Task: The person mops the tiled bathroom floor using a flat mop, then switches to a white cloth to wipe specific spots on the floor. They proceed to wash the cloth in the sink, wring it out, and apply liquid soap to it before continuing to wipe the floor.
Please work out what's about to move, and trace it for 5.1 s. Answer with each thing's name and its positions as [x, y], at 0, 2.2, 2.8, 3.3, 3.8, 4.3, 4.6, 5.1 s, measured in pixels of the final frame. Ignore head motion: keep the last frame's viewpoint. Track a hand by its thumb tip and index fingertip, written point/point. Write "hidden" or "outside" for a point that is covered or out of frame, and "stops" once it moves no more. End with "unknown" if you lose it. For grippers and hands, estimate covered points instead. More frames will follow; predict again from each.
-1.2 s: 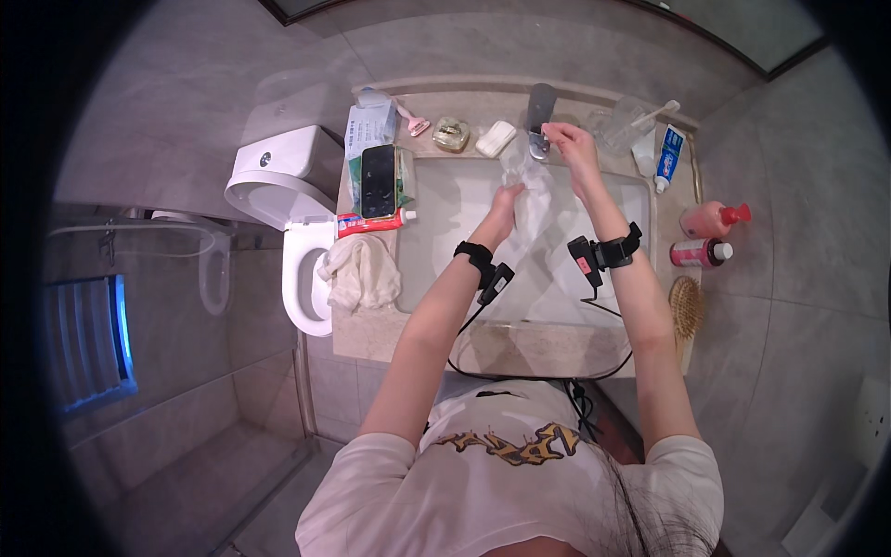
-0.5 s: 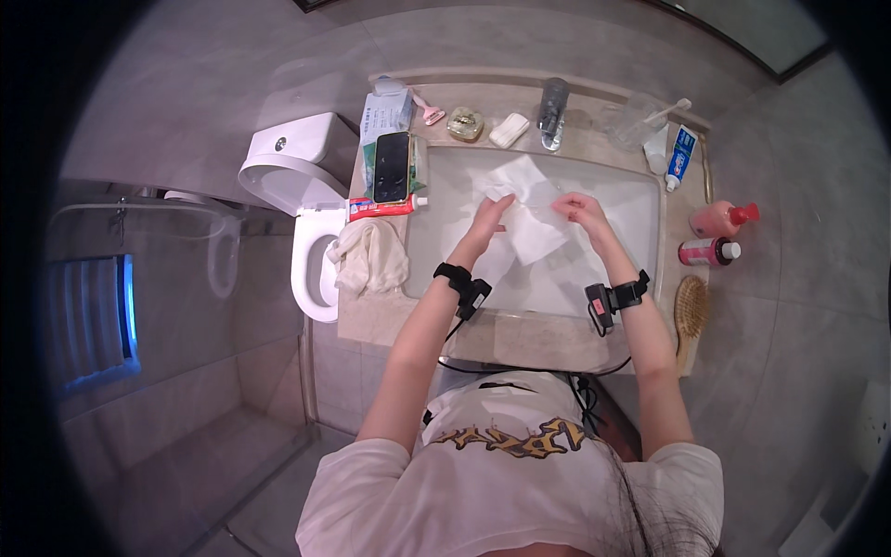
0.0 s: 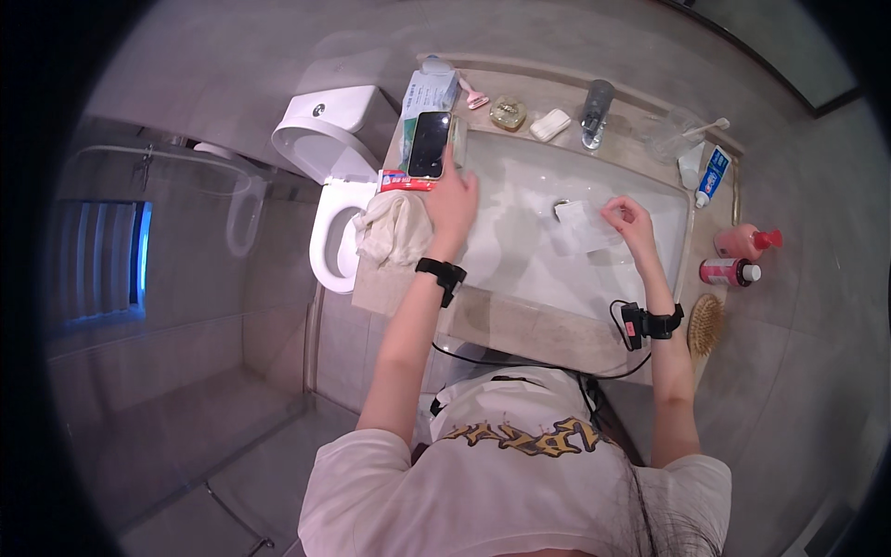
thin white wiping cloth: [588, 227] [546, 362] [518, 407] [473, 399] [498, 441] [480, 429] [468, 414] [472, 432]
left hand: [473, 177]/[450, 150] [494, 479]/[496, 469] [504, 479]/[505, 471] [477, 458]/[477, 451] [493, 466]/[494, 458] [498, 480]/[500, 472] [497, 484]/[497, 476] [491, 489]/[493, 487]
right hand: [603, 212]/[608, 212] [542, 360]/[544, 348] [515, 410]/[514, 400] [475, 401]/[470, 401] [499, 439]/[496, 442] [484, 426]/[481, 427] [470, 412]/[466, 414] [474, 429]/[471, 429]

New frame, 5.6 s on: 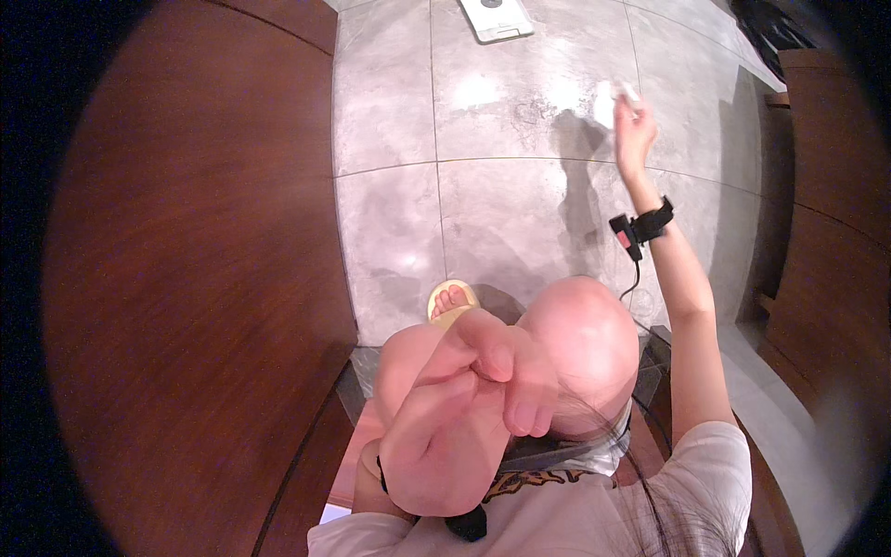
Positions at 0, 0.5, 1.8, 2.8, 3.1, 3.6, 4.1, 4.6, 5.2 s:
thin white wiping cloth: [621, 97] [638, 93] [569, 103] [506, 9] [480, 31] [514, 79] [561, 15] [525, 65] [668, 159]
left hand: [471, 370]/[483, 376] [520, 409]/[524, 409] [535, 370]/[552, 375] [418, 319]/[430, 317] [387, 294]/[401, 289] [409, 267]/[419, 273] [409, 258]/[424, 248] [470, 204]/[489, 195] [478, 278]/[486, 270]
right hand: [615, 105]/[621, 94] [653, 92]/[675, 85] [584, 109]/[581, 98] [513, 14]/[512, 7] [490, 30]/[487, 29] [525, 77]/[522, 76] [554, 16]/[551, 13] [542, 64]/[528, 59] [661, 167]/[670, 158]

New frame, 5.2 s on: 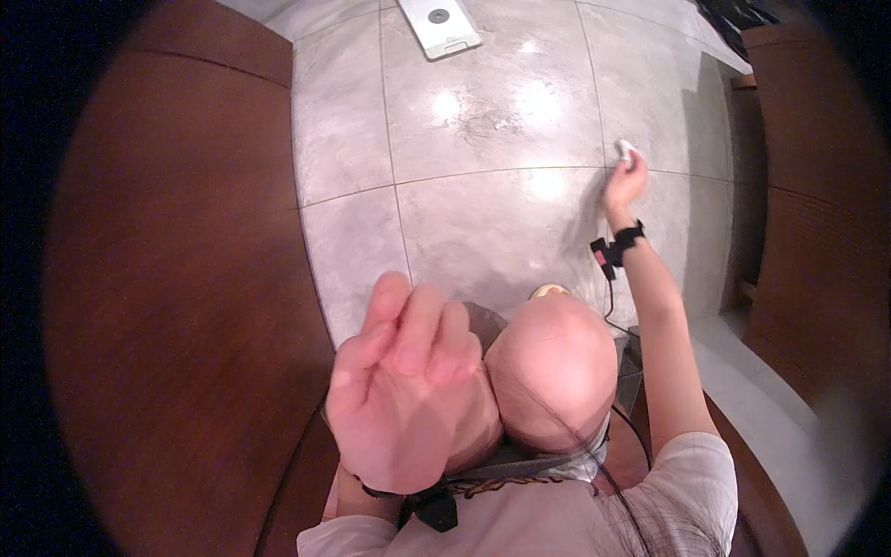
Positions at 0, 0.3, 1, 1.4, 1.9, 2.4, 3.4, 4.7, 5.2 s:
thin white wiping cloth: [626, 152] [515, 130] [572, 147] [664, 210] [556, 142] [539, 209] [539, 101] [464, 124] [511, 109]
left hand: [373, 321]/[376, 313] [397, 337]/[397, 336] [460, 345]/[463, 334] [424, 362]/[424, 353] [442, 378]/[426, 359] [436, 357]/[429, 362] [398, 348]/[388, 382] [388, 420]/[392, 442] [402, 432]/[407, 448]
right hand: [620, 161]/[628, 150] [535, 144]/[531, 129] [578, 160]/[576, 146] [655, 215]/[663, 203] [556, 156]/[555, 140] [558, 215]/[547, 210] [538, 103]/[533, 91] [460, 134]/[471, 115] [505, 111]/[508, 105]

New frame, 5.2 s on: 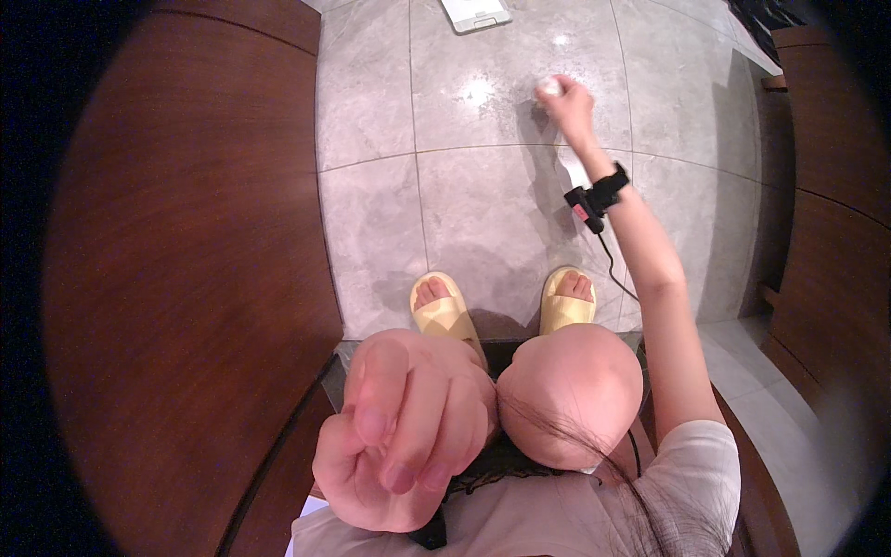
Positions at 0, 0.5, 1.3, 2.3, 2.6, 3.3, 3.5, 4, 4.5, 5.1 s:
thin white wiping cloth: [548, 88] [653, 56] [560, 115] [633, 64] [613, 28] [619, 103] [623, 133] [604, 148] [608, 154] [687, 137]
left hand: [361, 411]/[366, 432] [377, 390]/[383, 415] [335, 386]/[346, 419] [346, 436]/[377, 436] [327, 426]/[357, 434] [389, 543]/[430, 540] [399, 525]/[419, 526] [321, 511]/[329, 522] [323, 517]/[314, 528] [309, 517]/[304, 545]
right hand: [542, 90]/[546, 84] [646, 53]/[649, 45] [568, 129]/[562, 121] [635, 61]/[636, 59] [607, 27]/[608, 24] [625, 105]/[625, 103] [627, 142]/[628, 141] [605, 160]/[608, 155] [613, 156]/[617, 152] [688, 131]/[690, 133]

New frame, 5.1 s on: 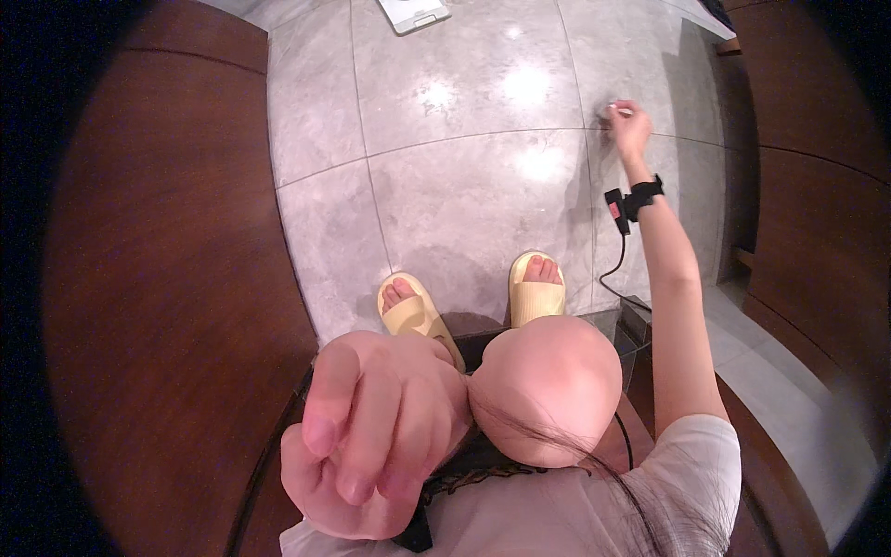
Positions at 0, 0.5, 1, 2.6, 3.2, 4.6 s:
thin white wiping cloth: [613, 111] [533, 146] [540, 136] [532, 164] [457, 276] [435, 240]
left hand: [321, 413]/[319, 425] [320, 401]/[318, 421] [339, 395]/[336, 414] [444, 437]/[407, 458] [355, 415]/[356, 443] [276, 507]/[275, 518]
right hand: [613, 106]/[616, 107] [535, 153]/[537, 148] [546, 150]/[546, 145] [539, 166]/[535, 157] [463, 271]/[458, 271] [441, 240]/[435, 237]

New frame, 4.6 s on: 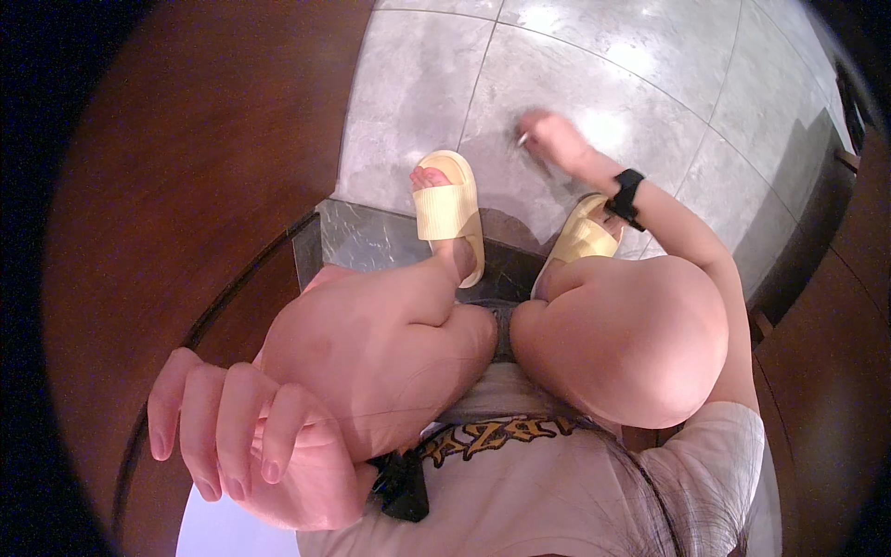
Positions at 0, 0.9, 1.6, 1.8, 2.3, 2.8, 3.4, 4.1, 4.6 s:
thin white wiping cloth: [523, 136] [659, 99] [698, 72] [681, 83] [641, 110] [626, 150] [690, 126] hidden hidden
left hand: [172, 423]/[166, 446] [123, 380]/[109, 401] [147, 220]/[102, 253] [232, 185]/[191, 201] [185, 216]/[154, 237] [223, 164]/[182, 177] [225, 188]/[185, 210] [376, 19]/outside unknown
right hand: [530, 140]/[525, 134] [658, 109]/[657, 88] [695, 81]/[697, 75] [806, 64]/[808, 64] [641, 116]/[640, 108] [631, 161]/[630, 151] [680, 127]/[685, 125] unknown

